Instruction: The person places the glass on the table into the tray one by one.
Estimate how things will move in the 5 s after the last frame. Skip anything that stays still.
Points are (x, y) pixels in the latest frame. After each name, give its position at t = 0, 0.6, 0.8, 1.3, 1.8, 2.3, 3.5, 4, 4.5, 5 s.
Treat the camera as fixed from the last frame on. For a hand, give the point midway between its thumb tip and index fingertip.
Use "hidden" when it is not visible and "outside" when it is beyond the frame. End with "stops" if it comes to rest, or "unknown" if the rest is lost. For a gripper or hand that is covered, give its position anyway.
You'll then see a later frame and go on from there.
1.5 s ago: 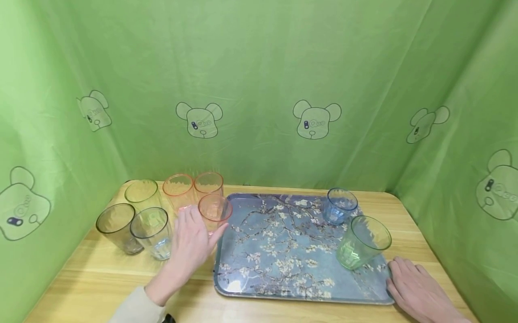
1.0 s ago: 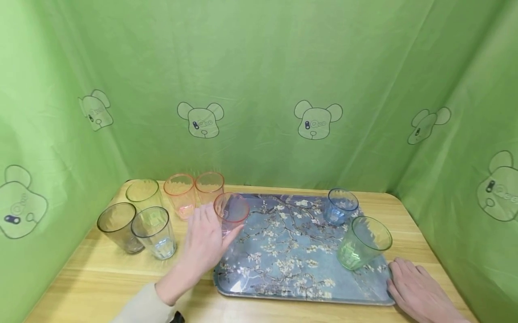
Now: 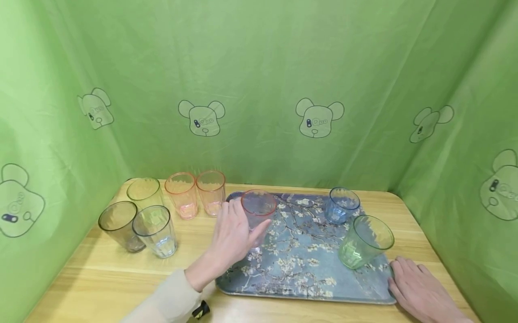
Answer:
pink glass: (259, 214) (277, 217) (284, 218) (296, 215) (303, 210) (305, 204) (311, 198) stops
left hand: (269, 210) (286, 212) (293, 213) (305, 209) (311, 202) (314, 195) (321, 190) (322, 189) (313, 187) (303, 188)

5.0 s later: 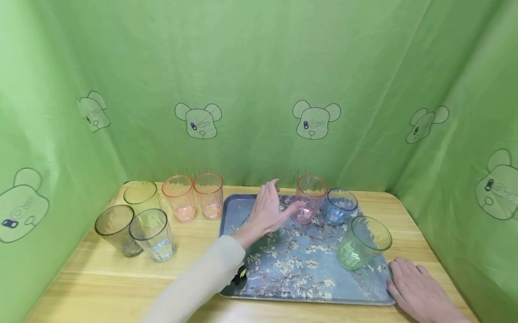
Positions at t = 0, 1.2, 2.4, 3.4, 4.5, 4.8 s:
left hand: (301, 189) (262, 203) (192, 236) (162, 245) (166, 240) (169, 238)

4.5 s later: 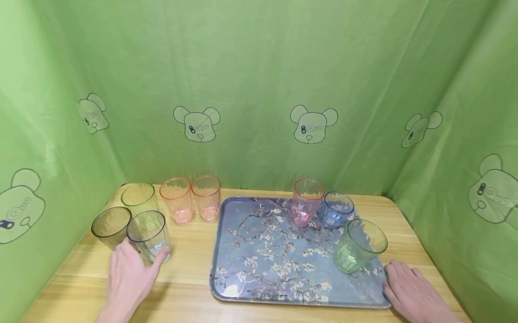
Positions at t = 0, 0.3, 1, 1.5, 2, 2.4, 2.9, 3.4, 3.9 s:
clear gray-blue glass: (150, 236) (153, 235) (159, 231) (164, 231) (172, 230) (181, 227) (199, 224) (217, 221) (236, 217)
left hand: (163, 242) (166, 240) (171, 232) (175, 232) (184, 230) (193, 229) (209, 224) (226, 219) (245, 216)

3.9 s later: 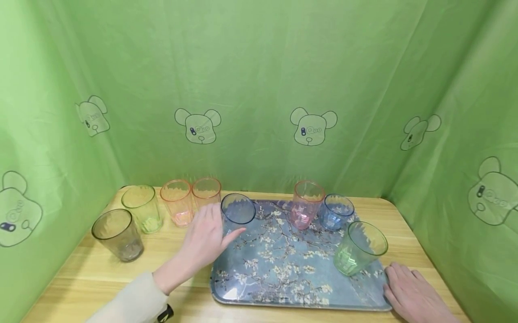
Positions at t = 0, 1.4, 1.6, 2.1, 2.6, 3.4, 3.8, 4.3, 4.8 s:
clear gray-blue glass: (237, 219) (267, 204) (267, 203) (270, 202) (271, 201) stops
left hand: (245, 218) (276, 199) (276, 197) (278, 197) (280, 196) (283, 195) (284, 195) (281, 195) (270, 199)

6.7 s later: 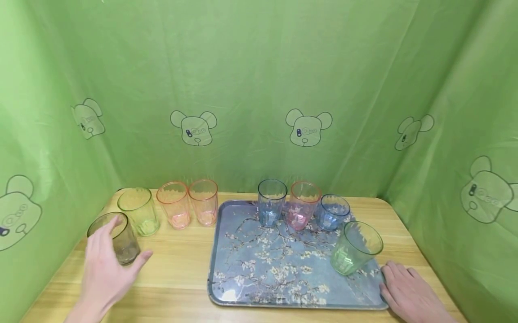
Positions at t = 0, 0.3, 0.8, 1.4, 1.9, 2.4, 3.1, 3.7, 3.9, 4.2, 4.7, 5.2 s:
dark smoky brown glass: (117, 238) (117, 238) (117, 238) (117, 238) (114, 238) (115, 237) (124, 236) (142, 237) (150, 237) (162, 237) (181, 235) (196, 231)
left hand: (151, 229) (123, 233) (118, 237) (124, 238) (126, 240) (129, 240) (137, 241) (156, 244) (164, 245) (172, 241) (192, 238) (207, 230)

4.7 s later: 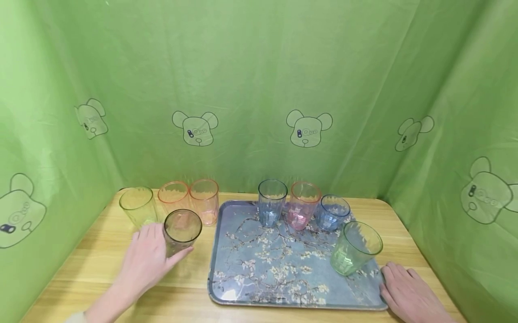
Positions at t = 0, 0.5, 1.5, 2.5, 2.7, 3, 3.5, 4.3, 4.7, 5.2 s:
dark smoky brown glass: (182, 233) (196, 230) (219, 221) (233, 212) (235, 211) (238, 211) (240, 208) (241, 203) stops
left hand: (193, 237) (207, 230) (230, 225) (245, 214) (247, 213) (249, 213) (253, 213) (254, 209) stops

